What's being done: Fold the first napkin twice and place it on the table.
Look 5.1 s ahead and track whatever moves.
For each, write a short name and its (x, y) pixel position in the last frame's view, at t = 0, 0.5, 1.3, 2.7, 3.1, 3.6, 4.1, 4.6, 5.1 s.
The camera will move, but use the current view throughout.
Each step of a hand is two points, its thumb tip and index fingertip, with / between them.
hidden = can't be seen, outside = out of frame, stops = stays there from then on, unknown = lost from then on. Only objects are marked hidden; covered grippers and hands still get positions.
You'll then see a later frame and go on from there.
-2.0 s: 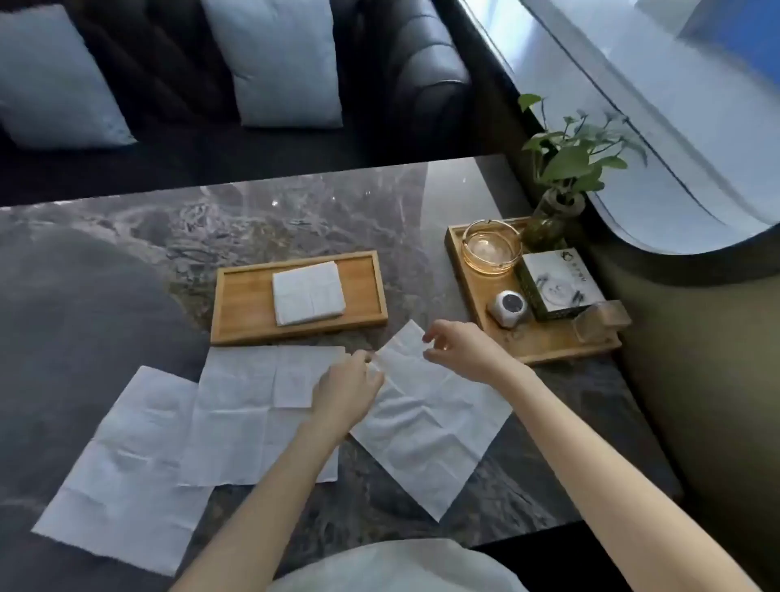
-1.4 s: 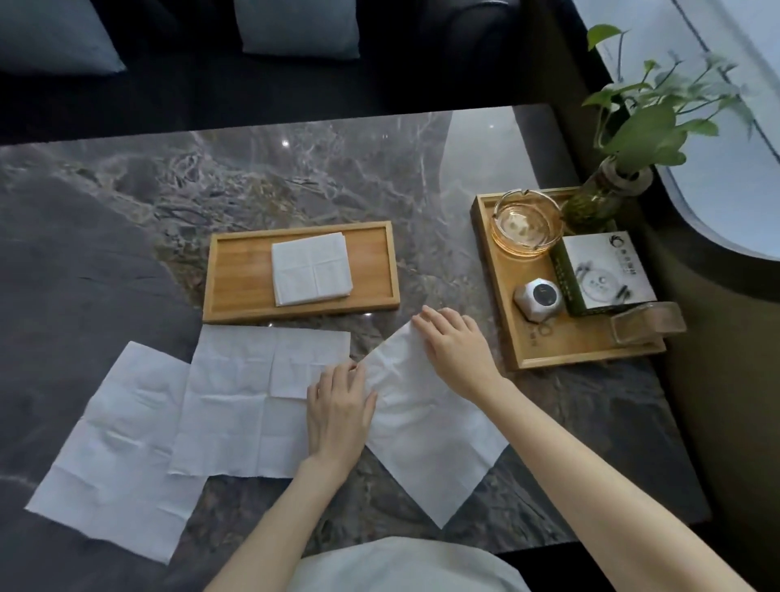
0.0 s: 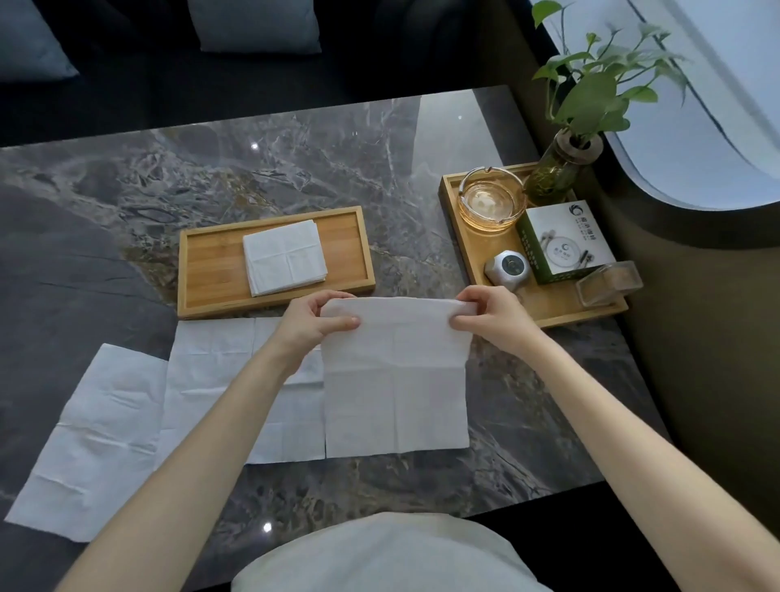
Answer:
white paper napkin: (396, 372) (402, 372) (400, 395) (407, 394) (407, 394) (406, 396) (412, 412) (422, 318) (396, 381)
left hand: (363, 321)/(359, 302) (356, 339)/(362, 332) (345, 435)/(354, 389) (392, 408)/(381, 364) (399, 402)/(390, 363) (460, 375)/(463, 356) (453, 359)/(451, 359) (409, 300)/(409, 293) (371, 429)/(379, 419)
right hand: (447, 321)/(449, 313) (457, 333)/(461, 330) (465, 425)/(452, 391) (431, 435)/(434, 398) (477, 443)/(474, 416) (462, 427)/(475, 429) (471, 397)/(469, 401) (459, 304)/(460, 293) (433, 421)/(426, 415)

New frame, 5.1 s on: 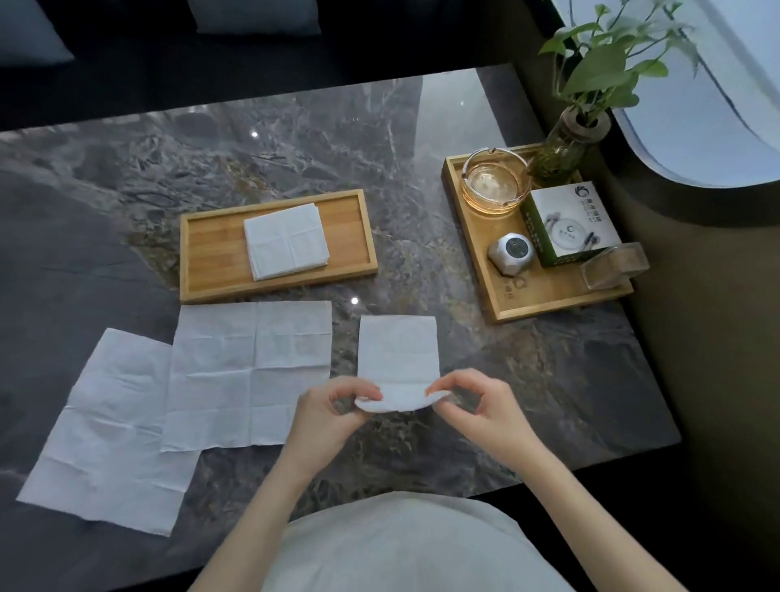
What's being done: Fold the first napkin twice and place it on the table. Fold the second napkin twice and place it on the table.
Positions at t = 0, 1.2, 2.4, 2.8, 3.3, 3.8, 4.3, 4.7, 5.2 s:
white paper napkin: (399, 364) (398, 336) stops
white paper napkin: (250, 372) (250, 372) (250, 372) (250, 372) (250, 372) (251, 372) (227, 383) (225, 366) (220, 416)
left hand: (374, 411)/(382, 401) (384, 370)/(376, 338) (391, 380)/(384, 352) (357, 338)/(359, 319) (233, 350)/(231, 326) (244, 353)/(233, 324) (257, 328)/(261, 291) (199, 329)/(195, 294) (163, 351)/(161, 324)
right hand: (436, 402)/(429, 397) (400, 376)/(400, 346) (433, 366)/(427, 350) (414, 332)/(409, 313) (311, 324)/(323, 306) (306, 321)/(308, 319) (260, 353)/(272, 314) (304, 369)/(305, 381) (300, 335)/(299, 332)

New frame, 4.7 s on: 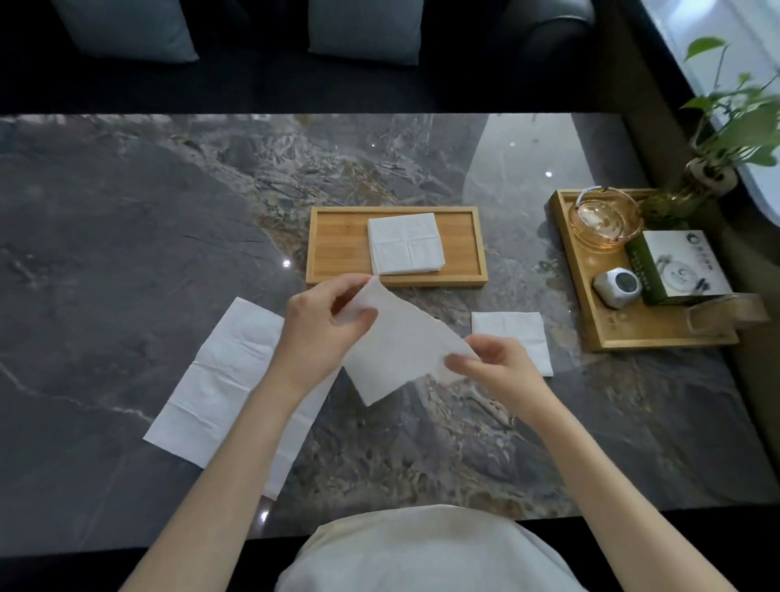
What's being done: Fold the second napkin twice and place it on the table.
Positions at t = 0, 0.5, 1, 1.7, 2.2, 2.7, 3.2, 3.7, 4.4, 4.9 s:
white paper napkin: (396, 342) (413, 383) (401, 363) (409, 395) (408, 397) (408, 397) (405, 400) (421, 409) (458, 365) (419, 363)
left hand: (373, 305)/(376, 273) (355, 318)/(355, 294) (354, 315)/(355, 309) (341, 411)/(357, 407) (410, 403)/(407, 359) (385, 408)/(377, 368) (431, 381)/(440, 368) (449, 349)/(446, 352) (417, 355)/(425, 346) (394, 325)/(398, 322)
right hand: (443, 360)/(450, 370) (478, 324)/(473, 322) (453, 321)/(454, 328) (475, 409)/(456, 400) (423, 406)/(422, 376) (463, 407)/(455, 392) (467, 427)/(462, 424) (477, 405)/(476, 407) (473, 357)/(472, 309) (450, 326)/(448, 324)

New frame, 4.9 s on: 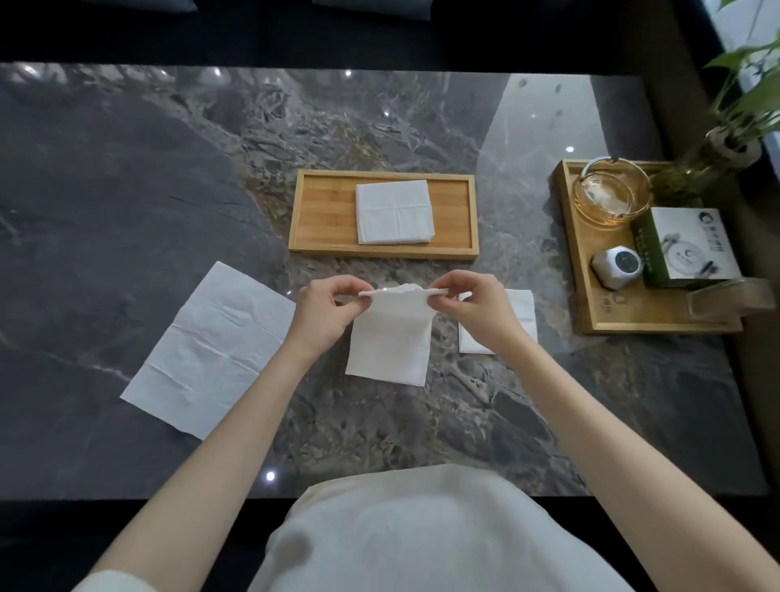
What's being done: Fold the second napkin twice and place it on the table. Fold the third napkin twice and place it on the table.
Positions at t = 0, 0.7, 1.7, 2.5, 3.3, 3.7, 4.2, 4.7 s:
white paper napkin: (394, 336) (389, 348) (395, 318) stops
white paper napkin: (213, 352) (213, 352) (213, 352) (213, 352) (227, 372) (199, 351) (244, 343) (235, 338)
left hand: (371, 296)/(376, 293) (347, 345)/(362, 342) (374, 365)/(374, 338) (288, 296)/(297, 293) (219, 307)/(226, 302) (176, 314)/(185, 306) (206, 316)/(194, 256) (173, 328)/(170, 276)
right hand: (430, 298)/(429, 297) (437, 346)/(418, 347) (419, 368)/(413, 352) (364, 314)/(361, 305) (298, 327)/(298, 331) (273, 327)/(268, 321) (298, 300)/(312, 274) (293, 332)/(280, 318)

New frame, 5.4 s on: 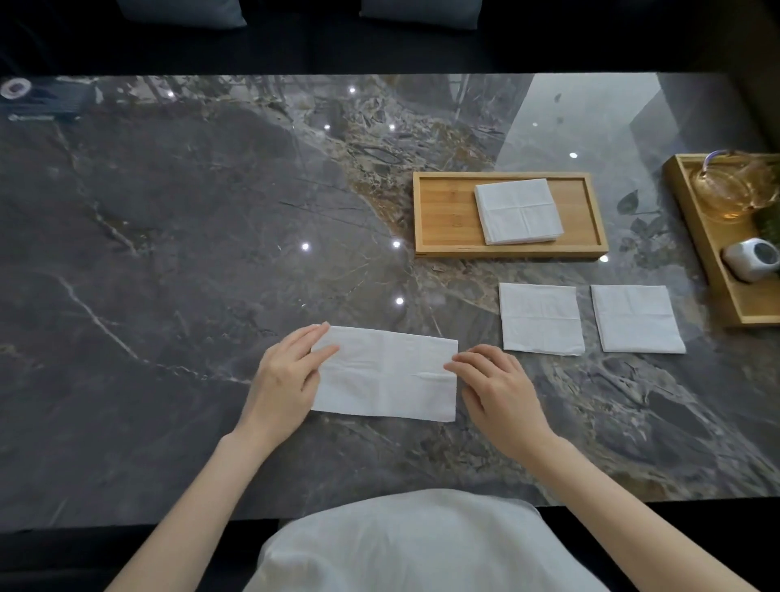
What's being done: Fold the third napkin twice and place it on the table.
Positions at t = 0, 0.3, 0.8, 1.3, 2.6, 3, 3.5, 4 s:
white paper napkin: (383, 373) (383, 371) (383, 371) (383, 371) (447, 316) (433, 381) (430, 366) (434, 367)
left hand: (311, 361)/(333, 347) (383, 378)/(381, 343) (348, 381)/(340, 341) (352, 377)/(345, 349) (410, 325)/(401, 321) (401, 391)/(402, 389) (400, 346)/(396, 320) (411, 382)/(407, 352)
right hand: (468, 377)/(449, 367) (401, 376)/(404, 351) (438, 391)/(431, 365) (466, 415)/(452, 395) (476, 325)/(479, 310) (463, 400)/(459, 397) (469, 356)/(476, 333) (461, 393)/(458, 362)

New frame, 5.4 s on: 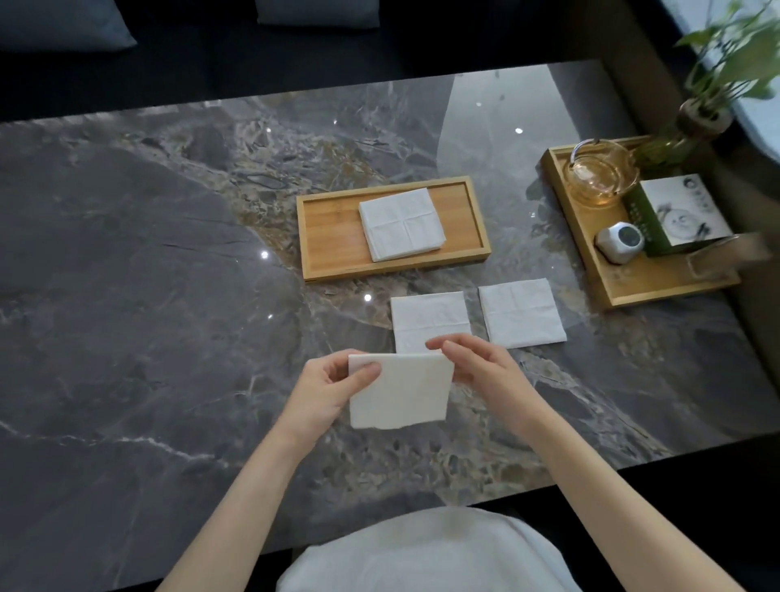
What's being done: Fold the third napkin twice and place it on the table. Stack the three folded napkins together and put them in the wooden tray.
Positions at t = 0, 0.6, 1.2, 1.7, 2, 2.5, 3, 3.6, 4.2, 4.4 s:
white paper napkin: (400, 389) (434, 328) (434, 324) (433, 328) (433, 330) (503, 322) (528, 310) (526, 313) (525, 318) (520, 311)
left hand: (379, 365)/(387, 365) (403, 310)/(401, 314) (402, 295)/(382, 293) (402, 307)/(397, 295) (405, 303)/(402, 299) (479, 298)/(478, 287) (494, 294)/(492, 289) (495, 290)/(479, 272) (494, 300)/(490, 295) (493, 303)/(486, 293)
right hand: (437, 350)/(425, 352) (457, 307)/(459, 313) (464, 290)/(477, 296) (461, 306)/(461, 293) (462, 299)/(461, 294) (523, 303)/(512, 296) (550, 293)/(547, 293) (552, 279)/(551, 259) (543, 293)/(546, 291) (533, 289)/(538, 288)

